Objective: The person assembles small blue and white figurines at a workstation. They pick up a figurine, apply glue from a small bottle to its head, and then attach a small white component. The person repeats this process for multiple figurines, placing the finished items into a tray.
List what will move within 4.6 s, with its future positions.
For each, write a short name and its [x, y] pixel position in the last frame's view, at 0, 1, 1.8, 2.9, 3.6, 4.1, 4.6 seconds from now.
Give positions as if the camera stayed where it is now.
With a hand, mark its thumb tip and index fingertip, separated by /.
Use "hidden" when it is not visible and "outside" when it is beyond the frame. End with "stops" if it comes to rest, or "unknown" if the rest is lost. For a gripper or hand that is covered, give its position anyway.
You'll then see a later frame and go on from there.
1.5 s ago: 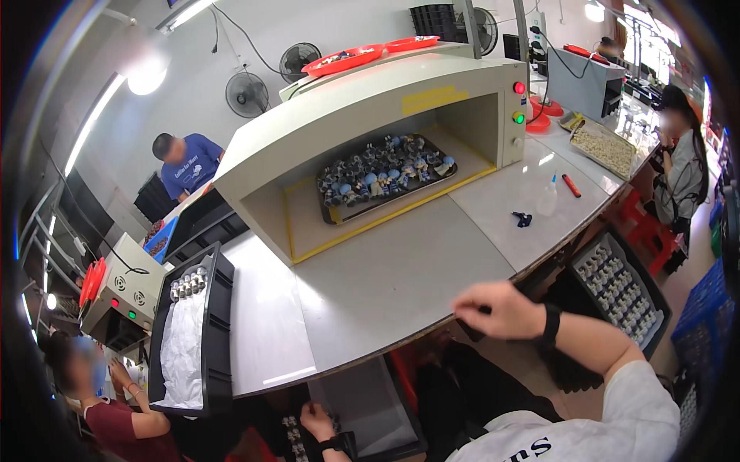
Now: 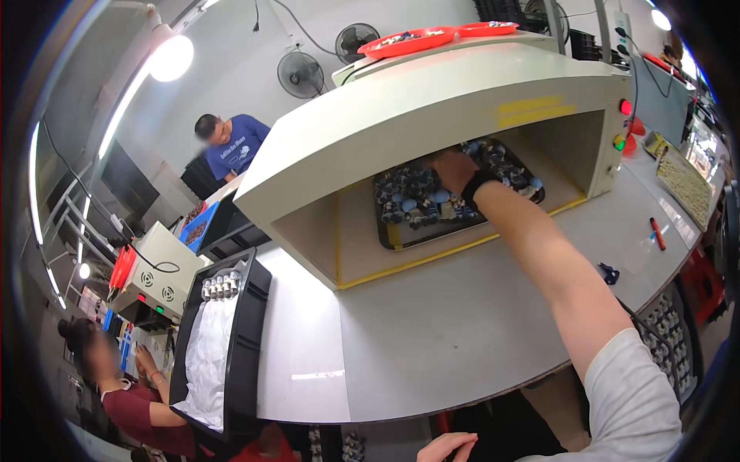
blue-haired figurine: hidden [467, 439] [490, 438] [494, 445] [493, 443] [491, 446] [486, 443]
left hand: [469, 442]/[471, 436] [446, 438]/[451, 414] [486, 450]/[475, 427] [485, 455]/[488, 445] [485, 453]/[484, 451] [481, 454]/[482, 451] [476, 449]/[476, 447]
right hand: [442, 171]/[433, 164] [497, 454]/[483, 458] [498, 458]/[498, 435] [496, 455]/[501, 432] [501, 452]/[507, 426] [626, 307]/[642, 288] [625, 241]/[630, 228]

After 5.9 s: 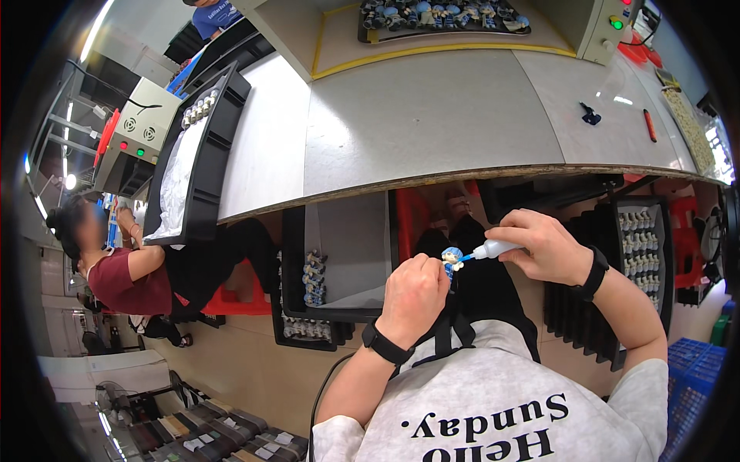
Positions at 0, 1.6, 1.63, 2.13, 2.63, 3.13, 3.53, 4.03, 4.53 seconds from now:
blue-haired figurine: [451, 263] [450, 262] [450, 262] [450, 261] [444, 264] [458, 260] [469, 257] [464, 259] [462, 262]
small glue bottle with blue nozzle: [495, 248] [490, 257] [490, 257] [490, 258] [612, 119] [628, 109] stops
left hand: [440, 270]/[439, 269] [441, 270]/[439, 271] [441, 271]/[439, 271] [441, 270]/[439, 271] [433, 269]/[432, 270] [443, 267]/[444, 267] [454, 268]/[455, 266] [456, 272]/[456, 270] [455, 276]/[455, 274]
right hand: [507, 257]/[495, 238] [513, 261]/[495, 246] [513, 261]/[495, 246] [512, 266]/[499, 248] [598, 133]/[603, 119] [618, 106]/[630, 104] [518, 241]/[525, 223] [471, 272]/[476, 255] [469, 275]/[477, 262]

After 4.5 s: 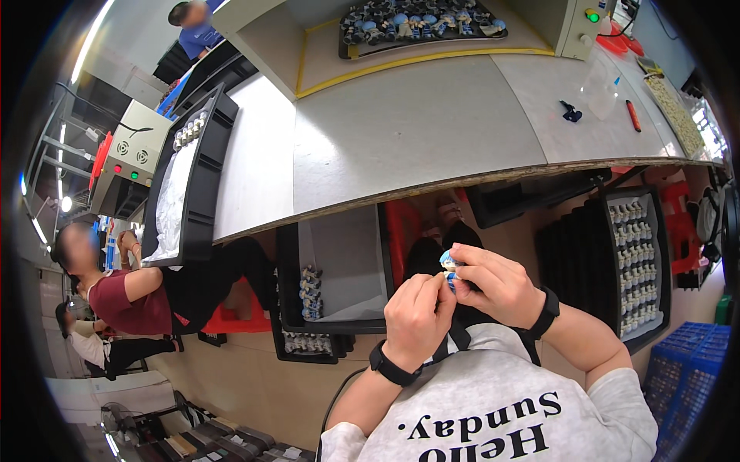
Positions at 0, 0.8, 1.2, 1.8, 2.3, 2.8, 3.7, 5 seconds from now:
blue-haired figurine: [450, 269] [452, 276] [452, 277] [451, 281] [451, 283] [450, 283] [448, 292] [445, 300]
left hand: [444, 283]/[444, 281] [449, 291]/[446, 284] [450, 291]/[450, 279] [449, 298]/[447, 289] [449, 300]/[445, 291] [448, 300]/[447, 289] [440, 293]/[441, 286] [440, 303]/[444, 283]
right hand: [457, 281]/[464, 268] [460, 289]/[469, 275] [459, 289]/[469, 277] [457, 293]/[469, 282] [456, 298]/[469, 285] [456, 296]/[468, 285] [456, 301]/[464, 292] [455, 308]/[457, 295]

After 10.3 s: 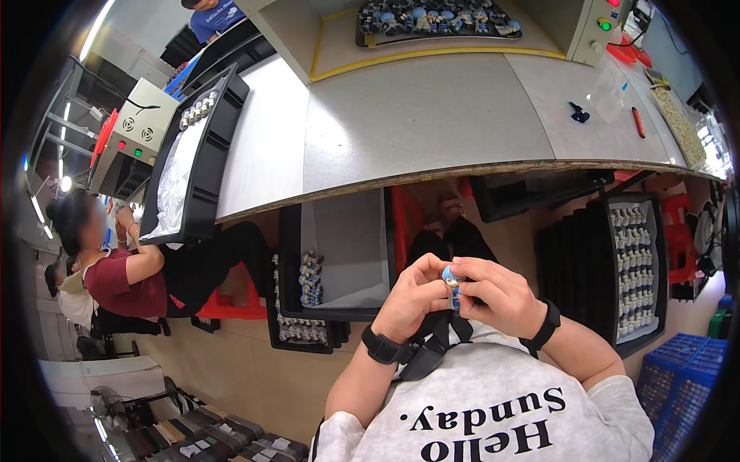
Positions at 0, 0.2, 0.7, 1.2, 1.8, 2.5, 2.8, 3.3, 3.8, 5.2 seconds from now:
blue-haired figurine: [452, 286] [450, 278] [446, 265] [444, 267] [440, 269] [402, 264] [320, 242] hidden hidden [308, 248]
left hand: [446, 288]/[450, 268] [444, 278]/[446, 263] [434, 265]/[439, 250] [431, 266]/[438, 252] [428, 264]/[437, 255] [403, 256]/[400, 246] [327, 236]/[315, 235] [321, 245]/[311, 252] [312, 241]/[306, 243] [396, 213]/[386, 180]
right hand: [460, 292]/[468, 286] [462, 285]/[466, 276] [460, 285]/[465, 256] [453, 292]/[458, 266] [449, 293]/[456, 268] [438, 291]/[444, 262] [450, 279]/[453, 257] [473, 244]/[474, 225] [438, 44]/[438, 39] [439, 196]/[439, 182]

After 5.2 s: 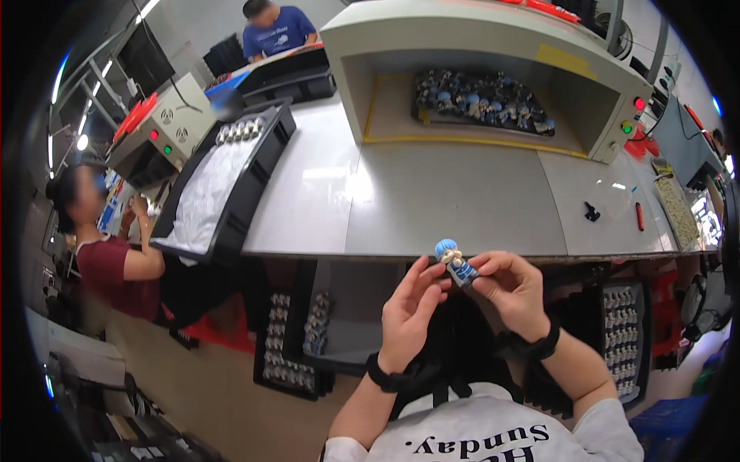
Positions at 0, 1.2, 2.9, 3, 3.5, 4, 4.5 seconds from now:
blue-haired figurine: [456, 263] [462, 332] [464, 340] stops
left hand: [435, 290]/[429, 258] [455, 345]/[456, 332] [454, 347]/[456, 339] stops
right hand: [477, 282]/[481, 270] [462, 345]/[468, 318] [463, 348]/[471, 329] stops

